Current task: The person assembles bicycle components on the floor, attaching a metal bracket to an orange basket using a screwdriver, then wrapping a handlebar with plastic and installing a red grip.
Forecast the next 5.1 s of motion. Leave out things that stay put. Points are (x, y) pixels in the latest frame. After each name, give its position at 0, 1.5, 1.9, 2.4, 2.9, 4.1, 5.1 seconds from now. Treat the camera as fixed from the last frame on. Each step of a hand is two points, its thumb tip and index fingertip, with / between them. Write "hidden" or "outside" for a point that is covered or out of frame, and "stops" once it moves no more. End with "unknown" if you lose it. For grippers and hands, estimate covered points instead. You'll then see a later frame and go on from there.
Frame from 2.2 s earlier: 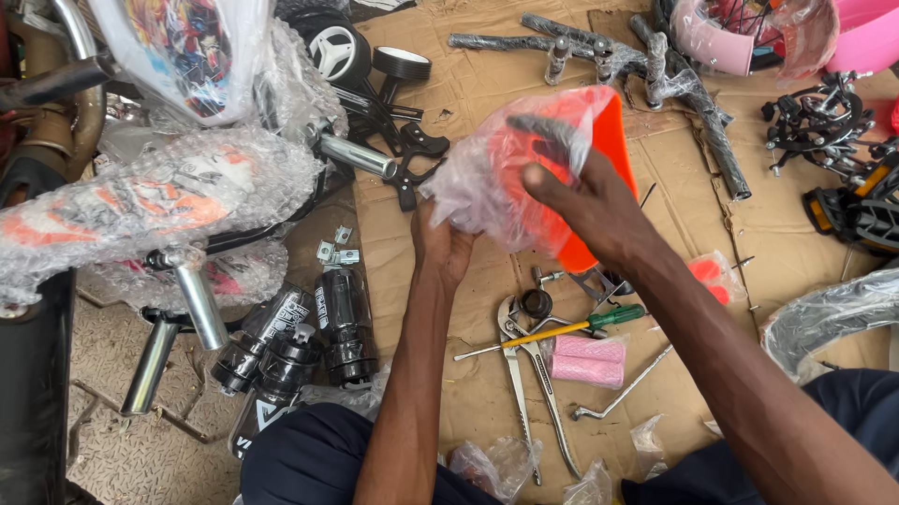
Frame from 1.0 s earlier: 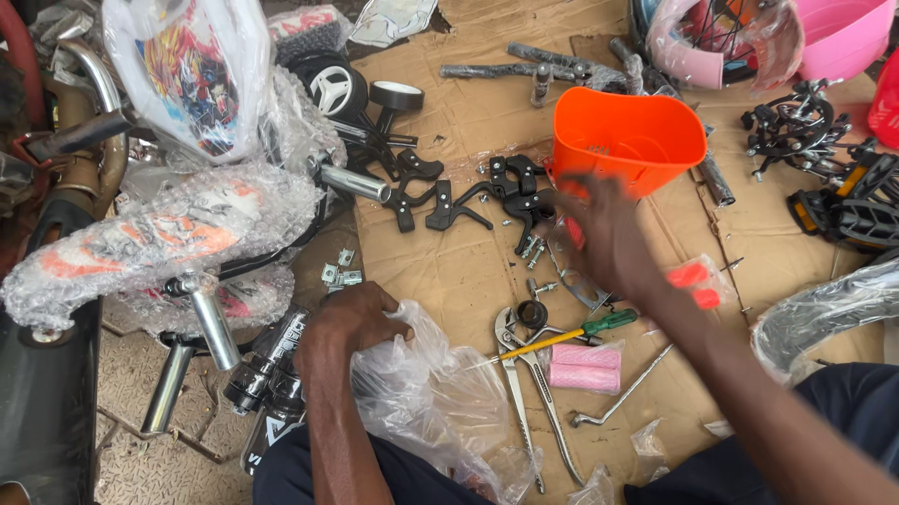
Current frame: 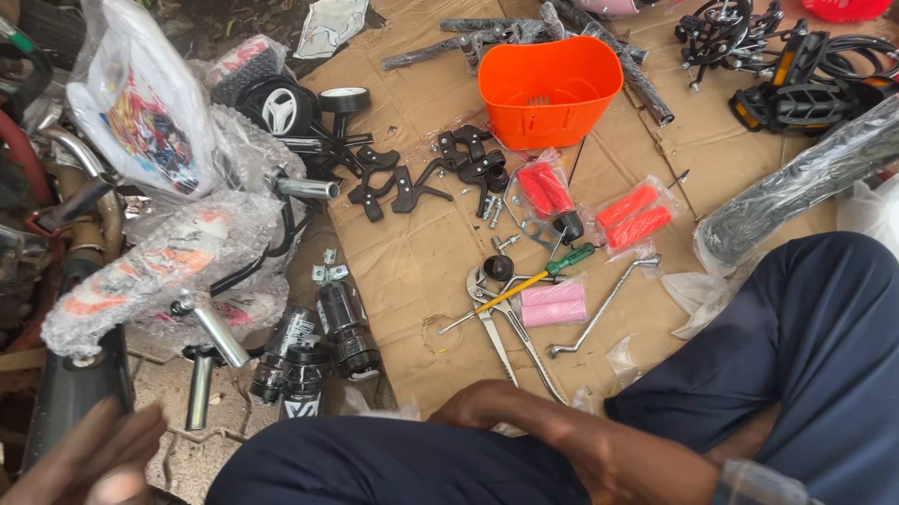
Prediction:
orange plastic basket: (549, 93) (549, 93) (549, 93) (549, 93) (551, 82) (439, 159) (423, 154)
left hand: (339, 417)/(310, 374) (362, 369)/(343, 347) (391, 371)/(372, 348) (393, 378)/(369, 356) (489, 206)/(488, 184) (429, 187)/(415, 175) (447, 177)/(438, 153)
right hand: (447, 451)/(429, 443) (546, 339)/(529, 288) (481, 362)/(472, 309) (469, 441)/(435, 448) (515, 141)/(513, 108) (566, 232)/(565, 219) (482, 150)/(476, 150)

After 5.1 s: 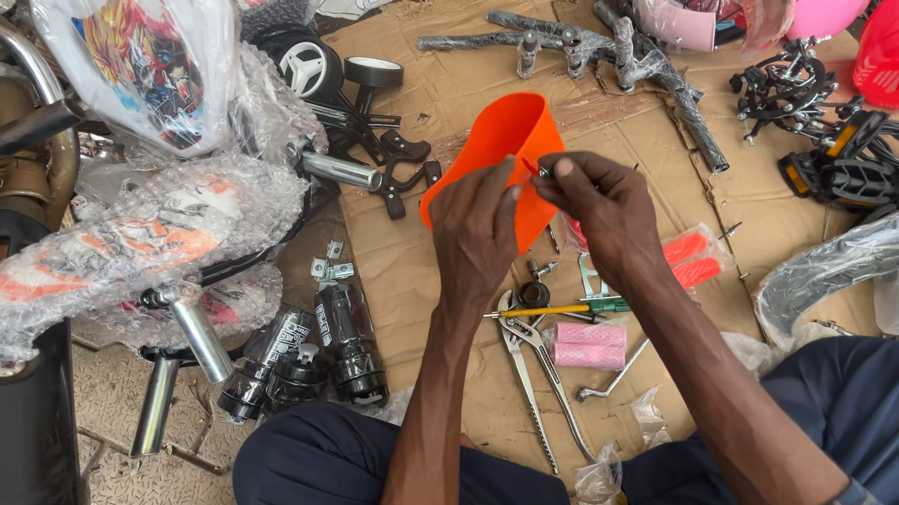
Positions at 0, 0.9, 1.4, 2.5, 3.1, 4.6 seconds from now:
orange plastic basket: (499, 161) (477, 187) (478, 187) (474, 189) (462, 197) (468, 190)
small silver bolt: (542, 171) (544, 200) (522, 188) (498, 180) (482, 184) (466, 170)
left hand: (513, 191)/(508, 161) (537, 199)/(533, 189) (513, 183)/(510, 191) (483, 174)/(499, 182) (482, 182)/(496, 196) (464, 178)/(467, 169)
right hand: (559, 169)/(546, 166) (555, 189)/(555, 186) (535, 182)/(530, 176) (532, 169)/(525, 148) (497, 171)/(489, 142) (585, 287)/(592, 249)

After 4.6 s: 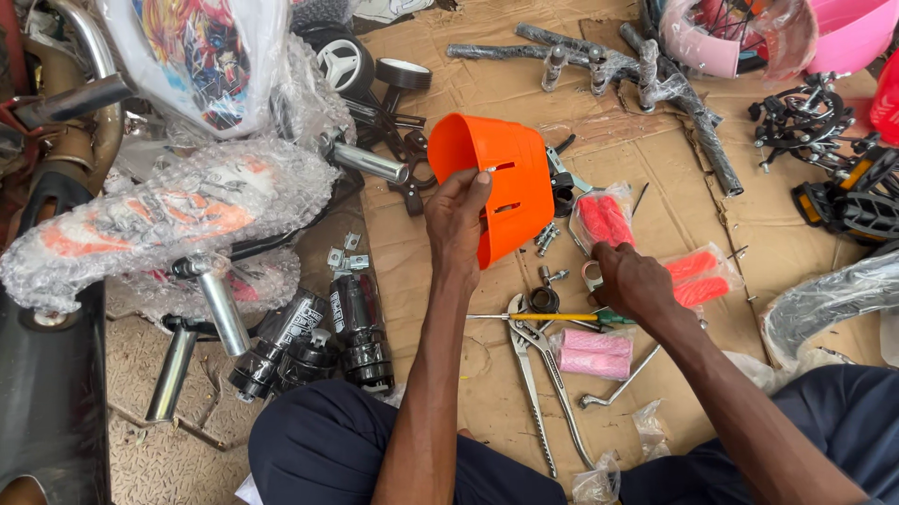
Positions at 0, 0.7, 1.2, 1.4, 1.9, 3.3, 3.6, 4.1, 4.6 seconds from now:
metal bracket with ring: (594, 276) (549, 190) (547, 189) (547, 189) (537, 188) (525, 184) (517, 184) (512, 182) (506, 183)
small silver bolt: (489, 170) (530, 184) (526, 182) (528, 182) (526, 181) (521, 181) hidden hidden hidden
left hand: (486, 177)/(489, 169) (516, 184)/(523, 177) (522, 196)/(526, 177) (521, 196)/(525, 176) (520, 195)/(518, 171) (520, 194)/(520, 174) (520, 195)/(518, 176) (516, 197)/(513, 175) (510, 196)/(509, 173)
right hand: (591, 294)/(601, 258) (568, 194)/(577, 173) (622, 160)/(603, 169) (625, 169)/(622, 153) (561, 168)/(558, 152) (535, 193)/(542, 156) (532, 203)/(528, 170) (528, 182)/(524, 169) (519, 180)/(524, 171)

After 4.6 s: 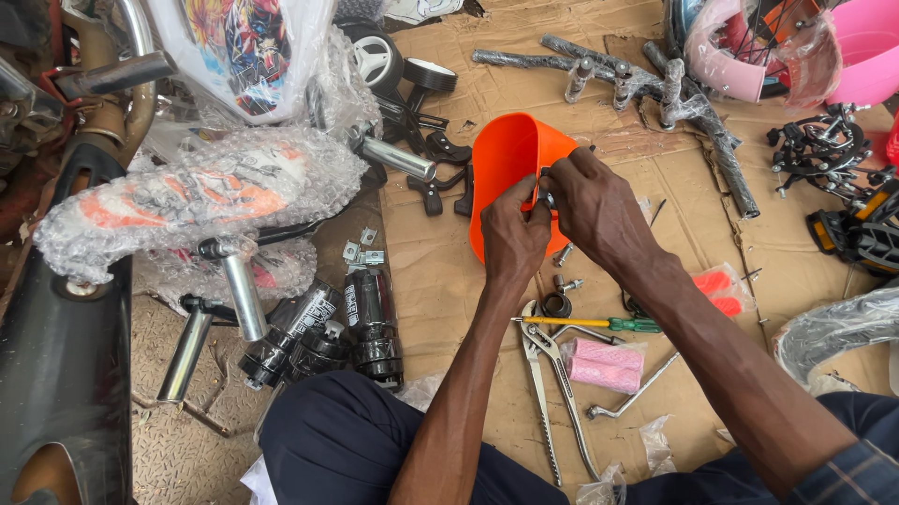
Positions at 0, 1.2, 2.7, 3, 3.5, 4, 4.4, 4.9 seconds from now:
orange plastic basket: (523, 180) (523, 173) (512, 199) (511, 200) (510, 201) (510, 201) (511, 204) (537, 202)
metal bracket with ring: (546, 188) (548, 172) hidden hidden hidden hidden hidden (544, 216)
small silver bolt: hidden hidden (550, 178) (548, 175) (550, 174) (551, 179) (547, 176) (490, 145)
left hand: (540, 202)/(540, 179) (540, 184)/(519, 158) (549, 180)/(543, 182) (542, 177)/(539, 177) (539, 176)/(537, 180) (540, 176)/(537, 182) (534, 171)/(533, 178) (482, 151)/(492, 152)
right hand: (552, 187)/(558, 178) (601, 236)/(594, 221) (558, 172)/(547, 170) (558, 175)/(544, 168) (560, 179)/(540, 173) (559, 190)/(544, 173) (563, 177)/(558, 180) (553, 215)/(554, 222)

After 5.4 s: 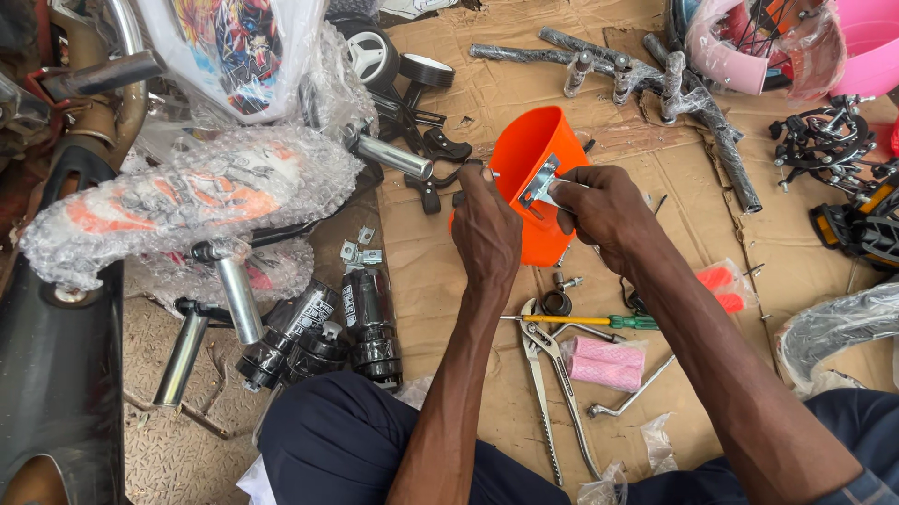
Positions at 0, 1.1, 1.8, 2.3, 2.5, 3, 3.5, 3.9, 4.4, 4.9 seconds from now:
orange plastic basket: (531, 185) (540, 192) (538, 196) (538, 196) (537, 196) (539, 201) (535, 204) (537, 208) (547, 193) (528, 186)
metal bracket with ring: (545, 185) (540, 194) (541, 199) (542, 200) (543, 198) (543, 205) (543, 208) (546, 211) (548, 194) (558, 171)
small silver bolt: (492, 174) (508, 204) (529, 219) (531, 220) (532, 217) (532, 224) (532, 227) (537, 231) (534, 214) (537, 207)
left hand: (494, 175)/(486, 177) (513, 200)/(525, 208) (523, 221)/(537, 217) (525, 215)/(534, 221) (522, 214)/(530, 219) (520, 219)/(524, 229) (525, 221)/(534, 228) (528, 224)/(539, 228) (534, 225)/(530, 215) (532, 200)/(518, 206)
right hand: (553, 188)/(549, 203) (551, 199)/(563, 230) (555, 205)/(561, 229) (558, 205)/(561, 229) (557, 203)/(562, 227) (555, 208)/(560, 230) (559, 207)/(564, 227) (557, 206)/(565, 223) (560, 196)/(567, 219) (636, 163)/(640, 141)

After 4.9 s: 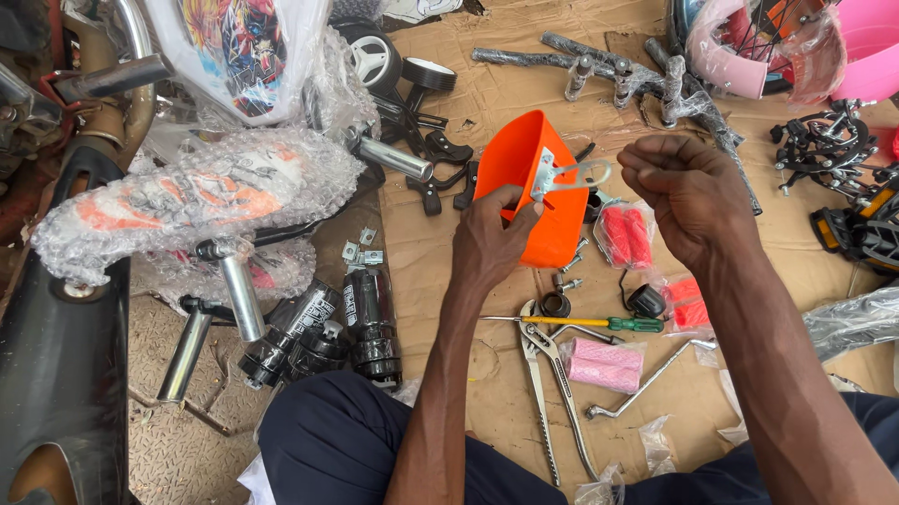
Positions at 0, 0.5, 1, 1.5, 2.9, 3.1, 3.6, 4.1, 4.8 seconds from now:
orange plastic basket: (532, 189) (531, 195) (529, 192) (528, 192) (526, 192) (528, 192) (526, 193) (532, 195) (520, 217)
metal bracket with ring: (562, 175) (565, 187) (558, 179) (558, 176) (561, 178) (559, 175) (562, 175) (576, 192) (523, 233)
small silver bolt: (542, 211) (545, 204) hidden hidden (544, 201) (544, 200) (548, 199) (534, 222) (514, 253)
left hand: (537, 203)/(523, 209) (542, 209)/(536, 214) (544, 209)/(540, 206) (546, 207)/(541, 206) (544, 208)/(529, 216) (543, 207)/(529, 217) (546, 209)/(538, 216) (549, 205)/(544, 214) (508, 181)/(518, 218)
right hand: (640, 168)/(644, 146) (584, 176)/(578, 162) (560, 210)/(553, 195) (561, 208)/(555, 190) (566, 222)/(553, 194) (559, 217)/(554, 194) (561, 213)/(555, 193) (594, 175)/(609, 169) (532, 231)/(541, 255)

